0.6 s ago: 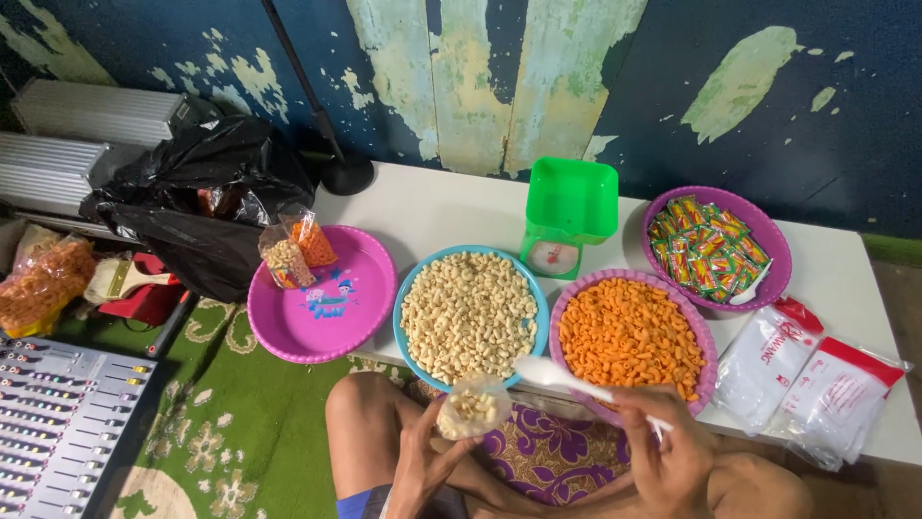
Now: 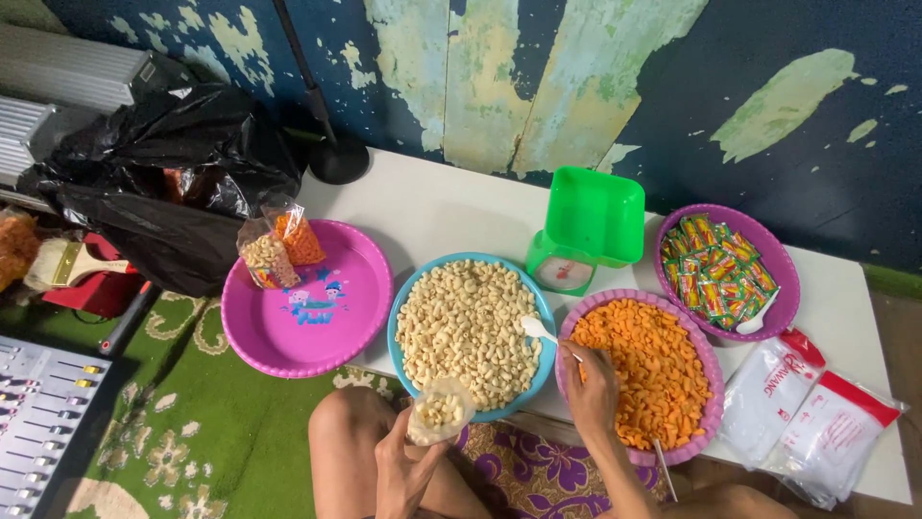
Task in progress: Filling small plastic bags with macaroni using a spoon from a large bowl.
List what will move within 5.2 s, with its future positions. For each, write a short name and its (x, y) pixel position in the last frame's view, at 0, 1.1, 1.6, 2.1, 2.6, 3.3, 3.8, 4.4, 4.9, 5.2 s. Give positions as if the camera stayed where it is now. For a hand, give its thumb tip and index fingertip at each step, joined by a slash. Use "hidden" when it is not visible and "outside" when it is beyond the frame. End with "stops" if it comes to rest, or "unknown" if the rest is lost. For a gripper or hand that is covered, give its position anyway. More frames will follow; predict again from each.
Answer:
white plastic spoon: (549, 337) (553, 348) (573, 411) (566, 518) outside (584, 360) (560, 333) (550, 331) (546, 338) (551, 346)
small open clear plastic bag of pale macaroni: (439, 412) (452, 413) (484, 440) (497, 475) (494, 474) (441, 421) (464, 393) (460, 399) stops
left hand: (449, 437)/(429, 403) (464, 439)/(444, 407) (496, 479)/(483, 436) (511, 516)/(495, 454) (506, 517)/(491, 470) (462, 452)/(436, 411) (479, 418)/(456, 390) (474, 426)/(454, 400) stops
right hand: (564, 355)/(562, 342) (586, 361)/(576, 355) (626, 421)/(607, 414) outside outside (603, 375)/(601, 362) (575, 346)/(573, 340) (568, 341)/(561, 337) (568, 348)/(561, 343) (579, 356)/(571, 351)

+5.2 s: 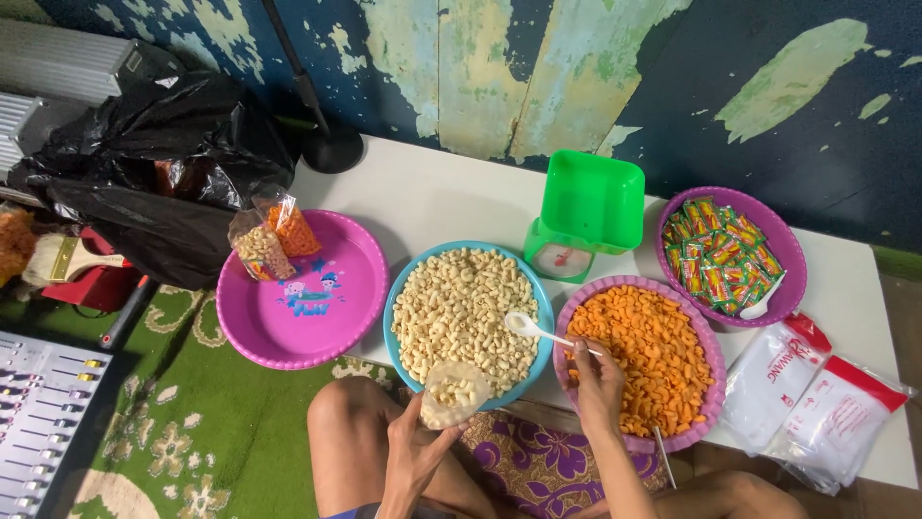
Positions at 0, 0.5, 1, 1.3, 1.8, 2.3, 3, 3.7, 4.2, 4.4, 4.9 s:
white plastic spoon: (549, 336) (529, 338) (536, 343) (557, 368) (565, 453) (553, 502) (567, 374) (538, 357) (533, 356) (530, 356) (542, 358)
small open clear plastic bag of pale macaroni: (452, 396) (439, 398) (444, 399) (467, 415) (497, 438) (488, 452) (424, 415) (427, 407) (430, 408) stops
left hand: (467, 424)/(445, 391) (452, 425)/(432, 397) (455, 425)/(434, 391) (477, 447)/(460, 409) (507, 472)/(490, 426) (504, 490)/(487, 444) (446, 445)/(422, 415) (442, 433)/(421, 402) (444, 433)/(425, 404) (446, 435)/(427, 408) (450, 439)/(428, 404)
right hand: (578, 346)/(569, 341) (545, 347)/(541, 340) (559, 350)/(551, 345) (595, 386)/(583, 374) (589, 480)/(590, 461) outside (592, 388)/(587, 377) (561, 364)/(554, 359) (553, 362)/(547, 358) (553, 361)/(545, 357) (570, 367)/(564, 360)

